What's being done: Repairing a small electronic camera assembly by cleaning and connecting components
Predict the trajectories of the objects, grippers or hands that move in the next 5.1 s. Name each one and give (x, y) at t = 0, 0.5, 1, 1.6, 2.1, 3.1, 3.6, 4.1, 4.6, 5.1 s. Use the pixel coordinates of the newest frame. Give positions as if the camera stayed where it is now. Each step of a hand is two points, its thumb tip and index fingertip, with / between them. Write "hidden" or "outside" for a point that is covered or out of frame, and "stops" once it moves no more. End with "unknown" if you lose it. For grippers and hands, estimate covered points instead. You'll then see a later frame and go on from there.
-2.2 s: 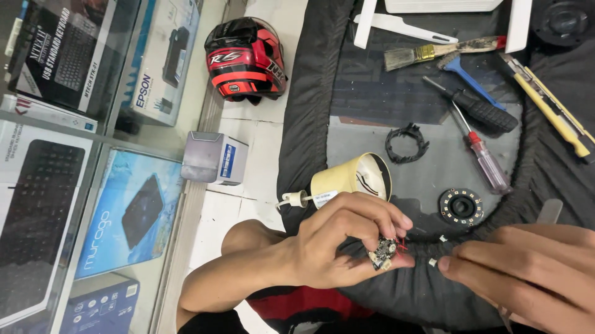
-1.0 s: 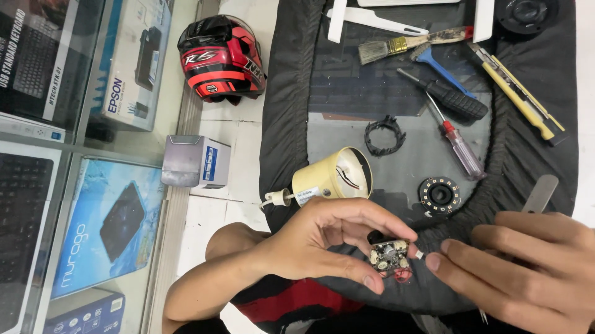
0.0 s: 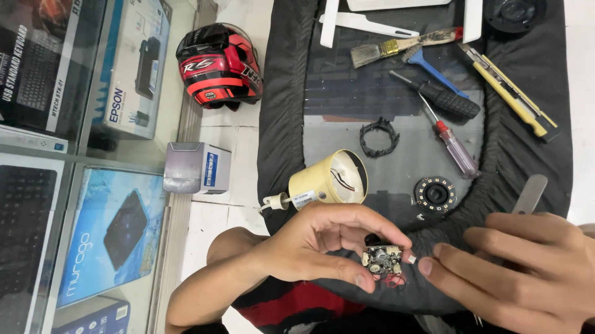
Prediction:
small camera circuit board with lens: (381, 258) (382, 260) (382, 263) (382, 261) (380, 264) (382, 269) (383, 269) (361, 262) (371, 268) (368, 261)
metal tweezers: (522, 209) (521, 211) (524, 222) (519, 220) (519, 222) (525, 228) (519, 219) (492, 206) (470, 215) (486, 207)
short black cable with white connectors: (415, 260) (413, 262) (412, 264) (410, 264) (411, 267) (415, 277) (410, 269) (424, 257) (417, 260) (423, 261)
left hand: (373, 286)/(401, 244) (372, 292)/(402, 244) (371, 297)/(402, 248) (370, 290)/(401, 244) (369, 288)/(406, 252) (366, 280)/(405, 265) (370, 299)/(407, 258) (346, 295)/(383, 247) (358, 302)/(391, 253) (364, 301)/(382, 246)
right hand: (442, 262)/(427, 264) (444, 271)/(425, 271) (429, 263)/(423, 277) (437, 270)/(422, 275) (438, 263)/(421, 275) (418, 274)/(444, 273) (440, 273)/(418, 273) (452, 294)/(421, 259) (440, 278)/(424, 257) (440, 274)/(441, 265)

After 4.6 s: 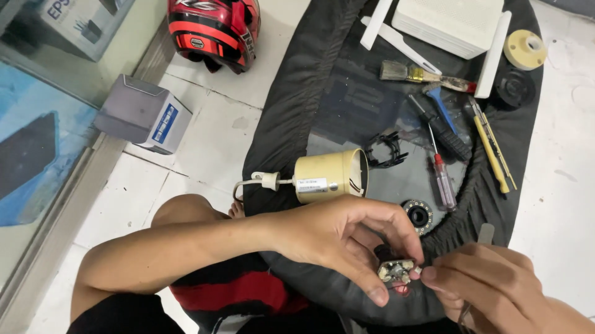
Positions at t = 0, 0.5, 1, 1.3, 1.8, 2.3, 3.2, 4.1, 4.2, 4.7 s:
small camera circuit board with lens: (394, 269) (394, 261) (396, 253) (397, 254) (396, 256) (401, 249) (397, 251) (410, 255) (410, 255) (406, 258)
metal tweezers: (483, 240) (488, 237) (485, 226) (488, 226) (496, 231) (500, 229) (493, 224) hidden hidden hidden
short black cable with white connectors: (418, 271) (415, 273) (418, 262) (417, 263) (416, 267) (419, 263) (415, 262) (436, 243) (435, 243) (439, 263)
left hand: (380, 300)/(412, 258) (387, 300)/(408, 250) (391, 287)/(412, 241) (391, 288)/(412, 243) (391, 292)/(410, 244) (399, 293)/(416, 247) (400, 289)/(406, 241) (402, 270)/(423, 247) (403, 271)/(422, 248) (402, 255)/(427, 248)
right hand: (435, 291)/(430, 269) (435, 288)/(427, 280) (421, 265)/(430, 269) (427, 269)/(432, 272) (423, 271)/(436, 274) (430, 270)/(434, 268) (427, 273)/(424, 260) (439, 237)/(433, 245) stops

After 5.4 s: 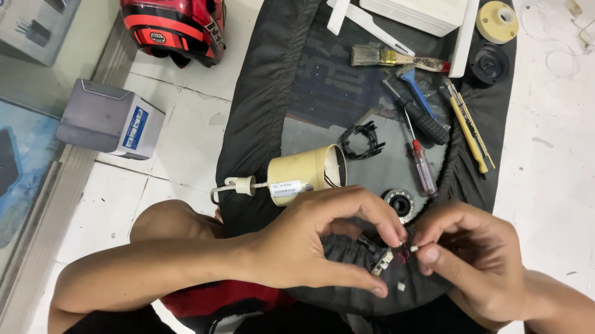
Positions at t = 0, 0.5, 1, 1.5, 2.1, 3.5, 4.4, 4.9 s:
small camera circuit board with lens: (379, 258) (380, 256) (380, 256) (382, 257) (382, 251) (382, 241) (382, 241) (385, 238)
short black cable with white connectors: (407, 265) (395, 280) (397, 281) (395, 279) (388, 272) (387, 267) (393, 263) (392, 263)
left hand: (384, 292)/(391, 242) (395, 285)/(383, 241) (396, 283)/(381, 243) (393, 276)/(377, 243) (394, 269)/(378, 239) (393, 258)/(374, 235) (390, 251)/(383, 228) (388, 243)/(384, 229)
right hand: (424, 250)/(421, 247) (406, 260)/(405, 257) (407, 264)/(405, 258) (402, 259)/(402, 257) (400, 257)/(397, 247) (398, 243)/(389, 238) (402, 233)/(394, 233) (399, 234)/(391, 232)

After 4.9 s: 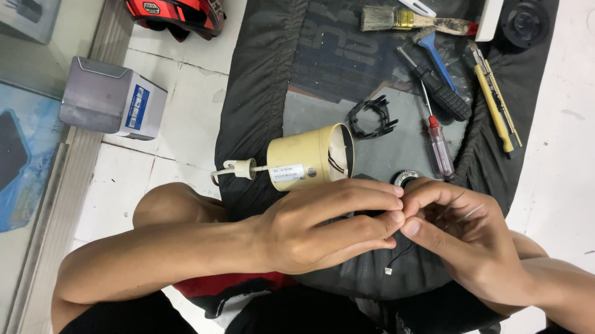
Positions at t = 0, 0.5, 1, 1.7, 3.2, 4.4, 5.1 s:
small camera circuit board with lens: (393, 231) (396, 227) (391, 219) (399, 245) (396, 227) stops
short black cable with white connectors: (400, 254) (399, 258) (392, 239) (419, 216) (428, 218) (371, 254) (365, 288)
left hand: (396, 235)/(392, 222) (403, 255)/(393, 214) (395, 251)/(394, 206) (397, 238)/(411, 219) (391, 266)/(403, 212) (378, 231)/(402, 221) (394, 250)/(401, 246)
right hand: (409, 223)/(400, 220) (415, 228)/(416, 206) (449, 224)/(419, 215) (421, 226)/(430, 208) (425, 237)/(422, 213) (418, 233)/(431, 211) (411, 252)/(416, 240)

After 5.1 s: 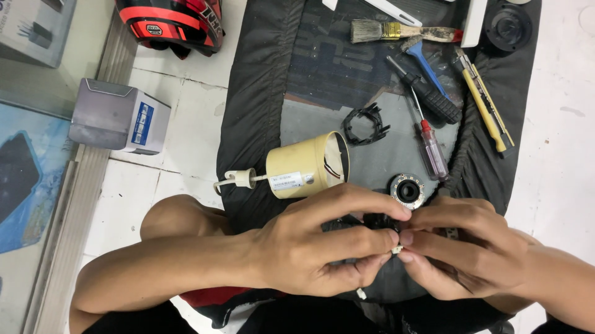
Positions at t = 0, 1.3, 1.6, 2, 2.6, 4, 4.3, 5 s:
small camera circuit board with lens: (387, 227) (384, 243) (383, 243) (387, 227) (405, 217) (399, 232) (397, 233) (385, 209)
short black cable with white connectors: (362, 288) (366, 306) (365, 306) (354, 244) (408, 195) (403, 210) (403, 210) (406, 200)
left hand: (385, 249)/(392, 245) (378, 242)/(371, 244) (378, 242)/(369, 245) (384, 243)/(390, 212) (397, 253)/(400, 195) (392, 252)/(395, 212) (390, 254)/(396, 212) (383, 229)/(392, 191)
right hand: (407, 252)/(410, 240) (386, 252)/(396, 237) (390, 253)/(404, 243) (410, 233)/(412, 212) (429, 204)/(422, 205) (415, 214)/(409, 198) (412, 220)/(410, 205) (442, 173)/(458, 147)

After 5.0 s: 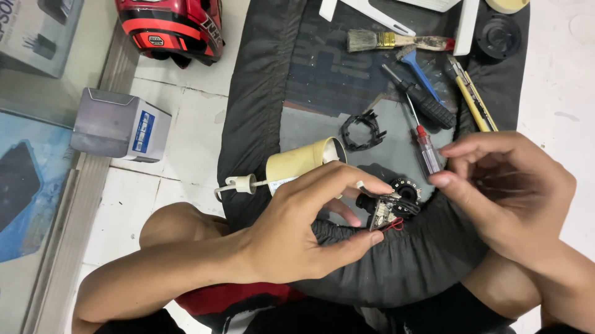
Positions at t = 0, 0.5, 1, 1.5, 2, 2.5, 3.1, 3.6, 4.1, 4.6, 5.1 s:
small camera circuit board with lens: (380, 212) (372, 203) (363, 182) (387, 209) (388, 218) (367, 209) (390, 224) (397, 218) (396, 204) (353, 154) (342, 125)
metal tweezers: hidden hidden hidden hidden (578, 155) hidden hidden hidden (500, 211) (385, 208) (422, 225)
short black cable with white connectors: (400, 203) (388, 189) (363, 163) (404, 211) (417, 221) (402, 216) (408, 226) (423, 210) (421, 196) (389, 151) (379, 119)
left hand: (379, 231)/(387, 195) (375, 226)/(382, 183) (365, 209)/(368, 158) (392, 229)/(398, 195) (397, 233)/(395, 196) (373, 209)/(383, 188) (372, 228)/(398, 208) (381, 220)/(403, 205) (384, 211)/(396, 189) (354, 167)/(365, 135) (343, 142)/(352, 100)
right hand: (436, 177)/(451, 152) (438, 189)/(417, 162) (426, 190)/(425, 149) (418, 226)/(416, 197) (440, 224)/(415, 201) (391, 242)/(392, 200) (411, 242)/(418, 219) (394, 243)/(394, 235) (387, 256)/(402, 224) (365, 229)/(359, 201) (393, 37)/(387, 19)

